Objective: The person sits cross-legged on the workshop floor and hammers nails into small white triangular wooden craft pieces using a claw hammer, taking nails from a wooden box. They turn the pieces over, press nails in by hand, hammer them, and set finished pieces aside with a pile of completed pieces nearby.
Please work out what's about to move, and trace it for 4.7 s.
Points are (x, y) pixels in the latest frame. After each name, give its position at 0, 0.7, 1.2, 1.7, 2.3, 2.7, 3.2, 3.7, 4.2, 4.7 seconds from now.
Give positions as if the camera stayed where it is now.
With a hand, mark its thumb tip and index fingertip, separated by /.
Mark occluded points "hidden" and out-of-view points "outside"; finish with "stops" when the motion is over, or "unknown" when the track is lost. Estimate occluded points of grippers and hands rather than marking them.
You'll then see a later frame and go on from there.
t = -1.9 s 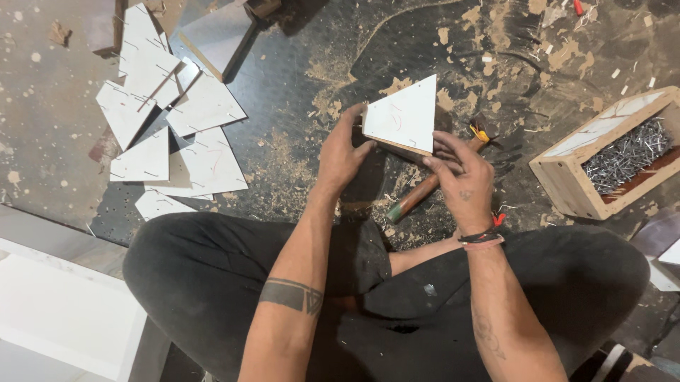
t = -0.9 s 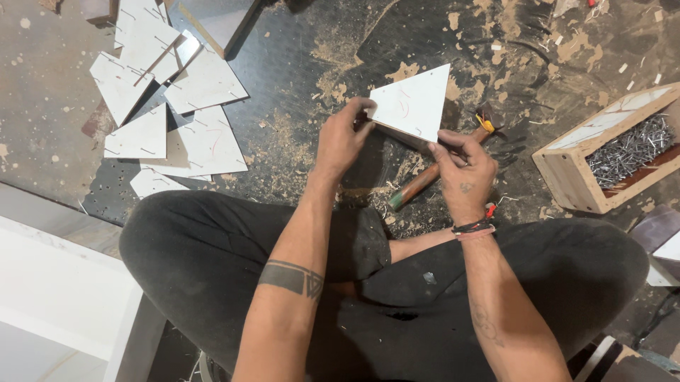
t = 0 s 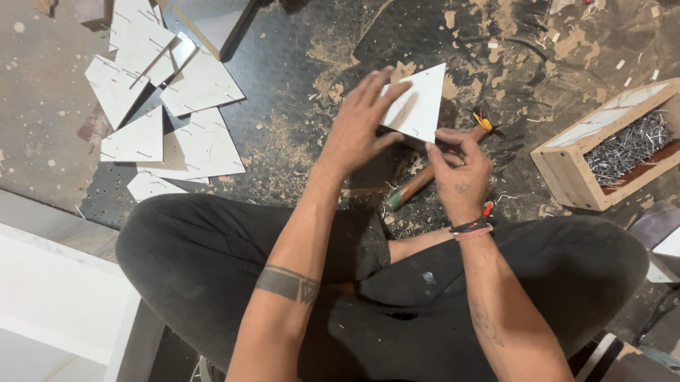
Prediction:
left hand: (396, 141)/(400, 88) (400, 143)/(416, 102) (403, 143)/(417, 100) (402, 142)/(416, 101) (398, 142)/(418, 100) (404, 146)/(418, 101) (407, 144)/(419, 102) (407, 144)/(420, 102) (414, 150)/(416, 115) (430, 156)/(413, 113)
right hand: (430, 145)/(438, 135) (429, 149)/(437, 138) (432, 148)/(440, 137) (449, 157)/(479, 145) (434, 144)/(439, 133) (433, 143)/(436, 137) stops

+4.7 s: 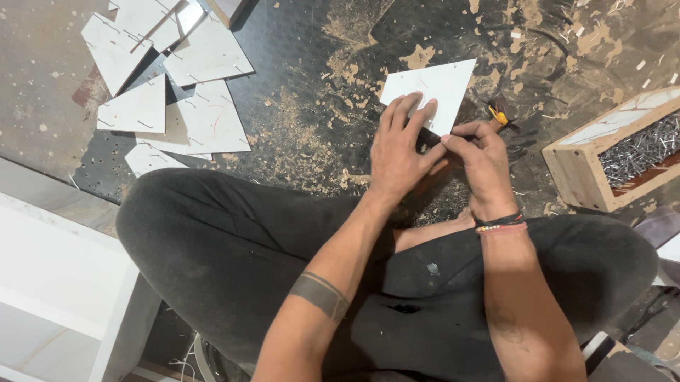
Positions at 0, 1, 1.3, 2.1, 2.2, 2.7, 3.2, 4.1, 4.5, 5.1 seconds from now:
wooden-handled claw hammer: (492, 120) (492, 120) (492, 120) (492, 120) (492, 120) (472, 144) (559, 123) (493, 141) (534, 143) (486, 176)
right hand: (447, 138)/(451, 132) (452, 139)/(456, 132) (447, 138)/(454, 133) (447, 138)/(453, 135) (447, 138)/(453, 135) (467, 142)/(492, 140) (533, 161)/(537, 139) (513, 179)/(515, 140) (533, 176)/(529, 151) (499, 188)/(480, 170)

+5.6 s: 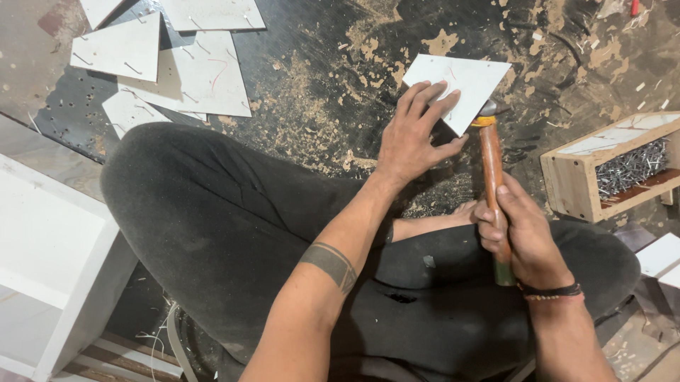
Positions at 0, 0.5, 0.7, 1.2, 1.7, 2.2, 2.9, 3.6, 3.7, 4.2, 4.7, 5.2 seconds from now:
white-faced triangular wooden piece: (460, 87) (462, 87) (462, 88) (463, 87) (462, 88) (455, 84) (458, 87) (473, 88) (478, 90) stops
wooden-handled claw hammer: (492, 174) (496, 174) (494, 175) (497, 173) (499, 172) (515, 153) (559, 129) (518, 174) (518, 172) (507, 174) stops
left hand: (463, 142)/(456, 94) (462, 142)/(457, 93) (462, 142)/(457, 94) (461, 143)/(458, 94) (461, 143)/(458, 94) (462, 143)/(458, 94) (460, 147)/(457, 98) (450, 145)/(434, 77) (439, 140)/(427, 74) (384, 149)/(375, 145) (404, 152)/(400, 140) (407, 92)/(406, 78)
right hand: (504, 187)/(486, 167) (506, 187)/(487, 170) (505, 187)/(486, 170) (507, 187)/(487, 172) (510, 187)/(491, 171) (529, 195)/(544, 152) (568, 187)/(581, 135) (516, 177)/(509, 176) (514, 177)/(507, 176) (506, 175)/(499, 171) (500, 173)/(494, 169) (501, 176)/(492, 168)

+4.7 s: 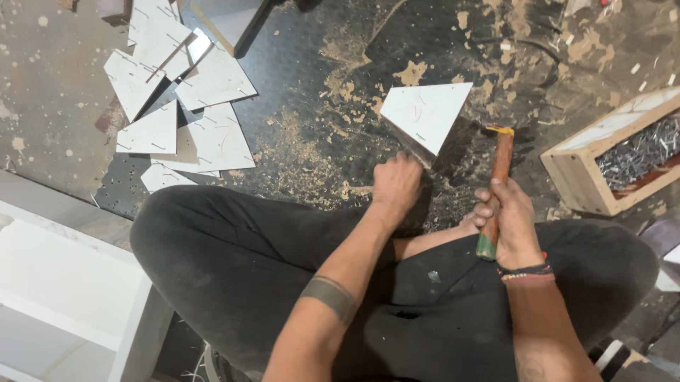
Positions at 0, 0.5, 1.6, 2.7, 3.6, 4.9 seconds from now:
white-faced triangular wooden piece: (425, 117) (425, 117) (425, 117) (425, 117) (425, 117) (386, 82)
wooden-handled claw hammer: (498, 180) (498, 181) (501, 175) (441, 138) (498, 122) (487, 161)
left hand: (401, 175)/(396, 164) (386, 121)/(382, 110) (391, 114)/(390, 109) (383, 124)/(386, 91) (382, 115)/(385, 85) (385, 91)/(380, 61)
right hand: (496, 179)/(490, 176) (496, 182)/(487, 176) (494, 182)/(494, 174) (449, 185)/(456, 149) (486, 187)/(492, 153) (483, 189)/(475, 171)

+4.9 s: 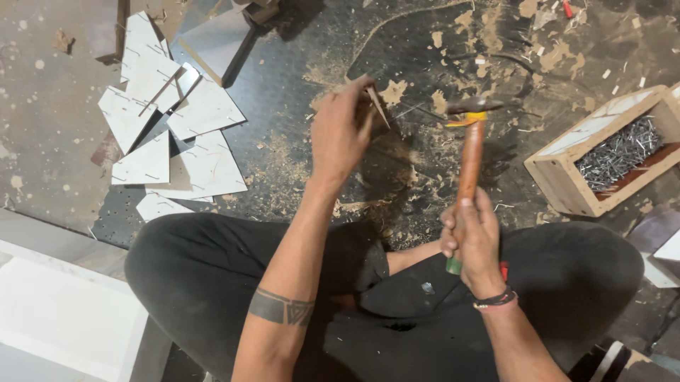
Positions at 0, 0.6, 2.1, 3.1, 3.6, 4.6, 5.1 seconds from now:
white-faced triangular wooden piece: (361, 106) (369, 107) (346, 114) (332, 114) (340, 109) (416, 135) (402, 131)
wooden-handled claw hammer: (470, 172) (457, 155) (404, 163) (402, 156) (420, 160) (445, 141) (445, 141)
left hand: (366, 111)/(360, 84) (357, 133)/(340, 115) (341, 143)/(323, 116) (339, 137)/(320, 112) (335, 142)/(316, 114) (377, 169)/(362, 147) (382, 167)/(393, 127)
right hand: (467, 198)/(460, 182) (470, 169)/(443, 164) (413, 184)/(393, 180) (410, 181)/(418, 156) (419, 178)/(419, 166) (416, 168)/(418, 151) (397, 182)/(412, 154)

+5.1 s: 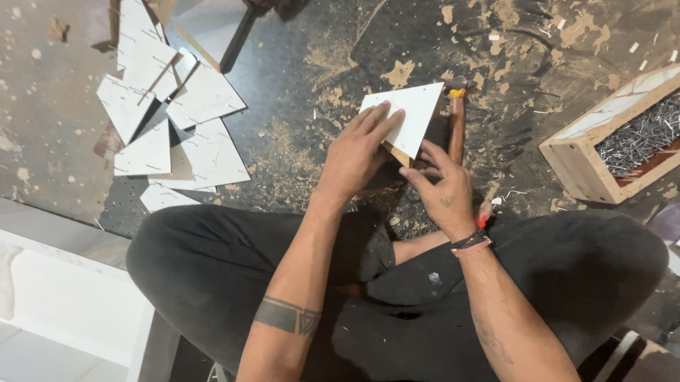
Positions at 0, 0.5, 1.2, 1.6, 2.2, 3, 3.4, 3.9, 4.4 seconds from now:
wooden-handled claw hammer: (457, 135) (457, 135) (457, 135) (457, 135) (457, 135) (457, 135) (457, 135) (457, 135) (488, 135)
left hand: (388, 154)/(399, 111) (388, 150)/(400, 113) (395, 157)/(403, 115) (397, 160)/(404, 116) (407, 168)/(405, 118) (426, 169)/(397, 111) (424, 174)/(398, 112) stops
right hand: (403, 170)/(419, 140) (410, 164)/(420, 149) (412, 164)/(422, 140) (410, 166)/(422, 142) (411, 168)/(419, 147) (422, 156)/(424, 144) (418, 155)/(425, 143) (435, 153)/(441, 137) (473, 168)/(480, 155)

